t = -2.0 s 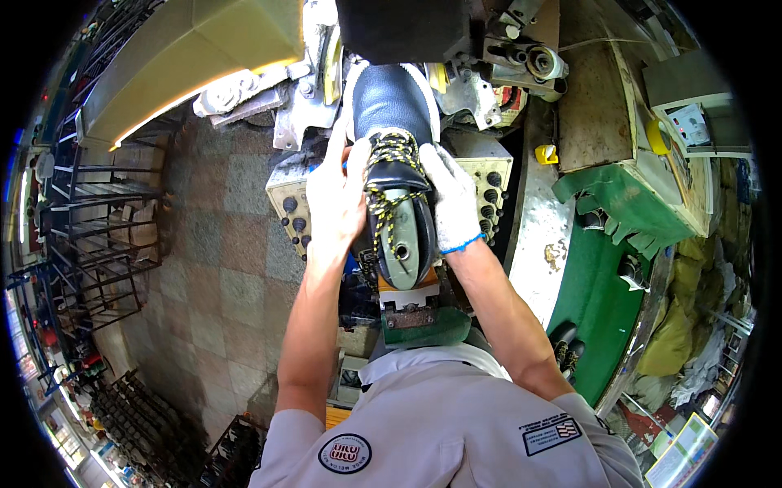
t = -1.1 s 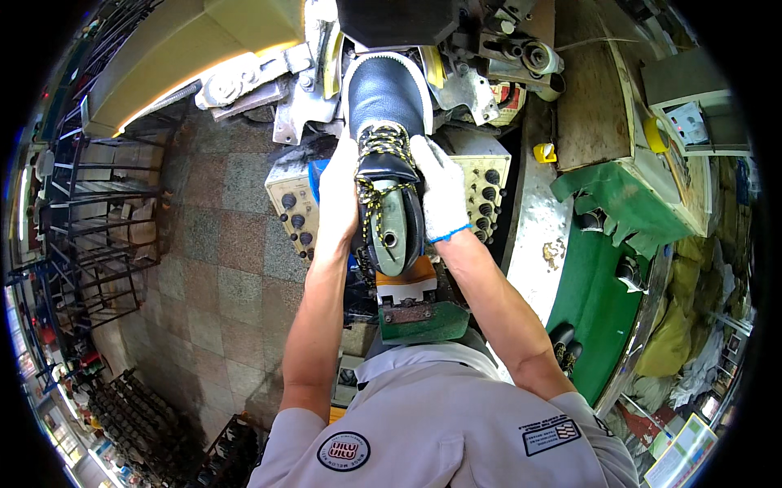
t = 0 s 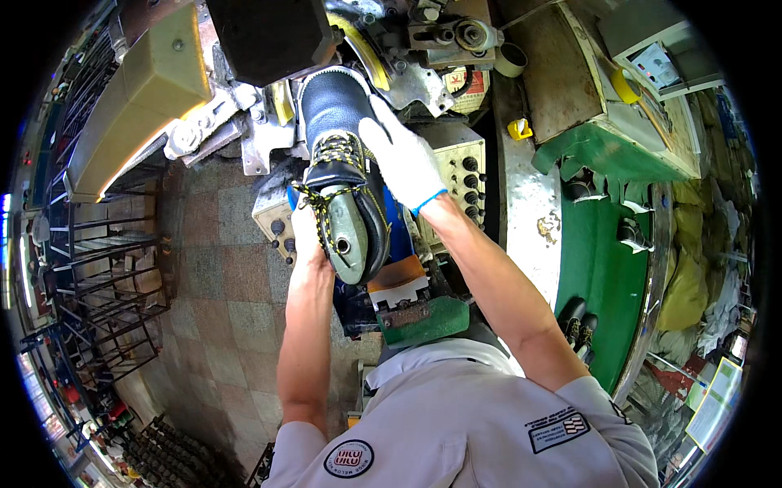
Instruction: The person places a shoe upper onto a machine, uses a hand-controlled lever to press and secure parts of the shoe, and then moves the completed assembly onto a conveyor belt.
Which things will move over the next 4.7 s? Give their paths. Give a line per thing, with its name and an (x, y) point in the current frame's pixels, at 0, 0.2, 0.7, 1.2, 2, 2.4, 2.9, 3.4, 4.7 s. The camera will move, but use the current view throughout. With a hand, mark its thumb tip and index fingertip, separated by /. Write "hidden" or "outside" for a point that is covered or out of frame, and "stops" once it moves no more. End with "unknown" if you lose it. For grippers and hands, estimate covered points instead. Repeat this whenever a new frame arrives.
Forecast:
black shoe on a last with yellow laces: (341, 173) (350, 168) (352, 168) (355, 169) (380, 222) (380, 222) (380, 222) hidden hidden
black shoe on a last with yellow laces: hidden hidden hidden hidden (353, 242) (364, 251) (324, 305) (478, 318) (611, 277)
left hand: (309, 183)/(333, 172) (313, 181)/(340, 170) (317, 178)/(347, 167) (323, 180)/(348, 169) (332, 224)/(328, 218) (389, 264)/(346, 263) (339, 333)/(333, 305) (391, 271)/(409, 251) (501, 285)/(493, 279)
right hand: (366, 131)/(378, 108) (383, 146)/(388, 123) (383, 149)/(384, 132) (385, 153)/(372, 159) (435, 171)/(424, 162) (502, 229)/(502, 214) (472, 239)/(463, 209) (489, 291)/(449, 257) (576, 196)/(577, 200)

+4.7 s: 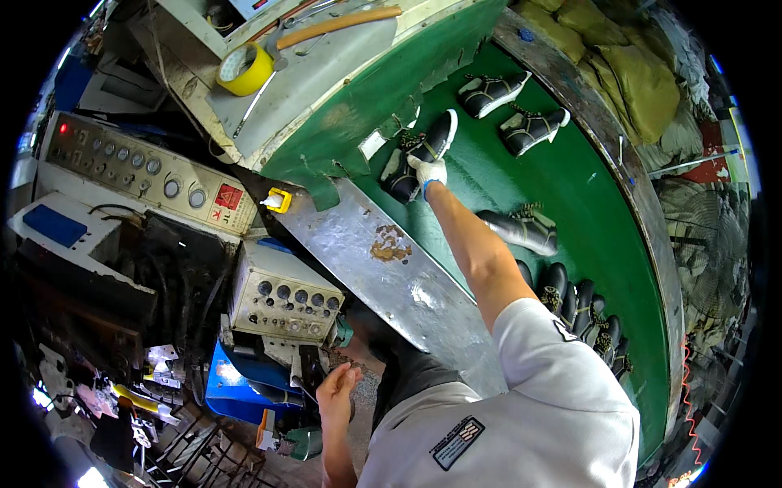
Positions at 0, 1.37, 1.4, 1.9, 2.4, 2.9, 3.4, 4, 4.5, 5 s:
black shoe on a last with yellow laces: hidden hidden hidden hidden hidden hidden (303, 366) (292, 378) (258, 452) (431, 298)
black shoe on a last with yellow laces: (419, 154) (182, 429) (181, 428) (179, 425) (179, 428) (185, 429) stops
left hand: (347, 373)/(347, 365) (191, 414)/(182, 404) (192, 414)/(186, 403) (194, 408)/(198, 390) (196, 406)/(199, 390) (205, 405)/(211, 390) (308, 382)/(291, 375) (315, 400)/(297, 403) (295, 481)/(260, 487) (213, 412)/(204, 412)
right hand: (407, 159)/(416, 157) (192, 395)/(191, 376) (193, 395)/(191, 378) (191, 387)/(196, 380) (197, 389)/(201, 378) (197, 377)/(202, 366) (282, 365)/(289, 337) (260, 385)/(261, 355) (239, 481)/(225, 455) (399, 278)/(409, 263)

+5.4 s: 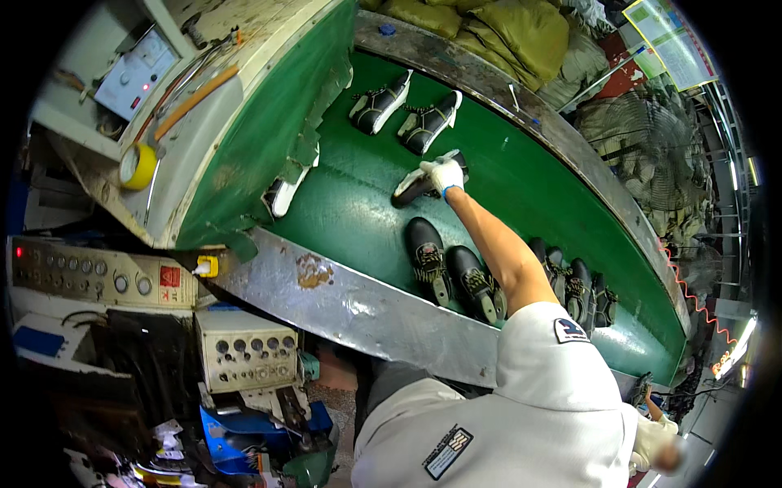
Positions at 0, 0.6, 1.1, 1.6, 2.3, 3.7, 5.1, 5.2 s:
black shoe on a last with yellow laces: (429, 122) (415, 127) (252, 378) (221, 474) (201, 475) (204, 472) (211, 482) (211, 482)
left hand: (241, 471)/(241, 478) (252, 468)/(256, 476) (218, 421)/(211, 405) (209, 472)/(203, 466) (213, 478)/(210, 462) (212, 468)/(210, 459) outside outside/(274, 482)
right hand: (415, 164)/(428, 163) (412, 133)/(412, 132) (276, 357)/(261, 356) (215, 457)/(214, 444) (194, 463)/(194, 448) (197, 453)/(201, 447) outside (237, 485)/(228, 471)

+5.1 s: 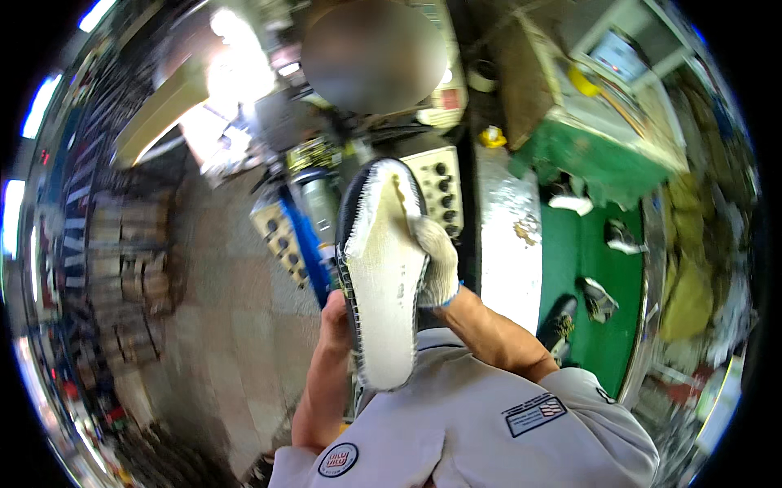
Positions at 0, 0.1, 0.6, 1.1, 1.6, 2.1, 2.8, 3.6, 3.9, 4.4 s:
black shoe on a last with yellow laces: (381, 271) (420, 257) (532, 273) (553, 283) (560, 291) stops
black shoe on a last with yellow laces: (623, 238) (623, 238) (623, 238) (623, 238) (623, 238) (623, 248) (489, 208) (345, 179) (320, 164) (318, 163)
left hand: (331, 297)/(362, 281) (370, 264)/(382, 265) (560, 231)/(559, 239) (593, 247)/(578, 255) (504, 264)/(495, 263) (470, 285)/(466, 288) (447, 151)/(445, 155) (283, 166)/(296, 166) (295, 171)/(312, 165) (298, 181)/(321, 172)
right hand: (421, 227)/(388, 211) (451, 223)/(426, 206) (576, 265)/(572, 227) (595, 271)/(591, 246) (601, 247)/(605, 262) (617, 247)/(614, 246) (513, 217)/(488, 198) (369, 171)/(363, 163) (344, 157)/(343, 145) (345, 159)/(362, 139)

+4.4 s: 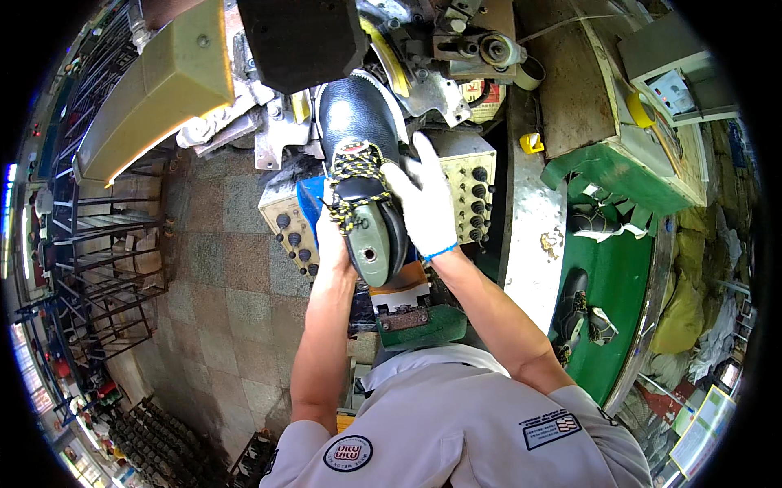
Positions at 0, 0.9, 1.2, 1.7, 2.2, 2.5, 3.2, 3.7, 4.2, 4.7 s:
black shoe on a last with yellow laces: (541, 276) (541, 276) (541, 276) (541, 276) (348, 267) (339, 290) (560, 362) (583, 325) (582, 353) (582, 353)
black shoe on a last with yellow laces: (362, 174) (365, 174) (368, 177) (366, 203) (366, 203) (366, 203) (366, 203) (366, 203) hidden hidden
black shoe on a last with yellow laces: (594, 222) (594, 222) (594, 222) (594, 222) (594, 222) (594, 222) (594, 222) (594, 222) (594, 222) (596, 241)
left hand: (327, 187)/(356, 176) (335, 180)/(370, 173) (343, 179)/(365, 172) (355, 252)/(338, 245) (389, 262)/(356, 256) (380, 287)/(339, 277) (504, 286)/(505, 265) (577, 314)/(569, 300) (516, 293)/(512, 286) (495, 279)/(492, 274)
right hand: (391, 167)/(409, 140) (395, 162)/(388, 158) (394, 161)/(388, 161) (472, 205)/(474, 187) (514, 252)/(515, 231) (507, 259)/(507, 228) (559, 306)/(538, 254) (613, 296)/(600, 289) (592, 257)/(593, 270) (592, 256)/(582, 241)

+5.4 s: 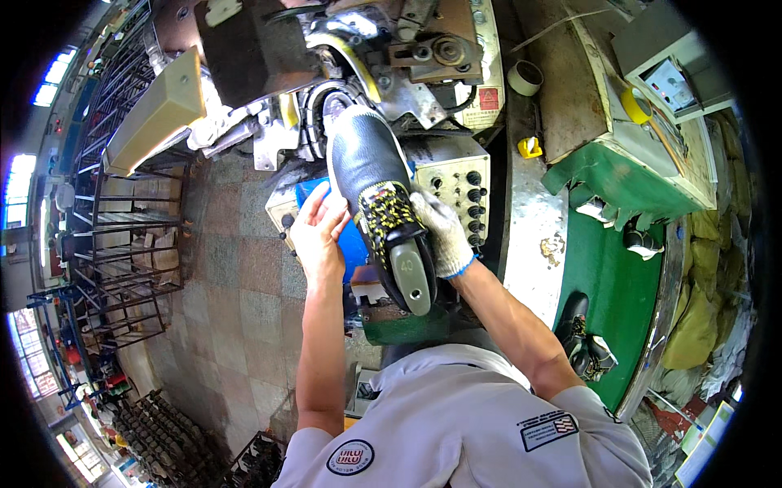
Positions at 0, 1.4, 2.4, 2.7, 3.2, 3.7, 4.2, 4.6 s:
black shoe on a last with yellow laces: hidden hidden (378, 260) (375, 258) (375, 259) (306, 312) (544, 314) (592, 311)
black shoe on a last with yellow laces: (380, 207) (356, 181) (361, 177) (361, 177) (361, 177) (361, 177) (361, 177) hidden
left hand: (343, 202)/(328, 184) (343, 190)/(356, 177) (387, 272)/(375, 256) (391, 266)/(374, 254) (393, 280)/(368, 261) (345, 344)/(302, 327) (524, 242)/(519, 252) (575, 289)/(561, 276)
right hand: (416, 195)/(401, 185) (381, 158)/(368, 171) (490, 235)/(483, 224) (478, 233)/(471, 221) (502, 230)/(493, 220) (409, 294)/(409, 244) (554, 292)/(526, 240) (605, 283)/(593, 270)

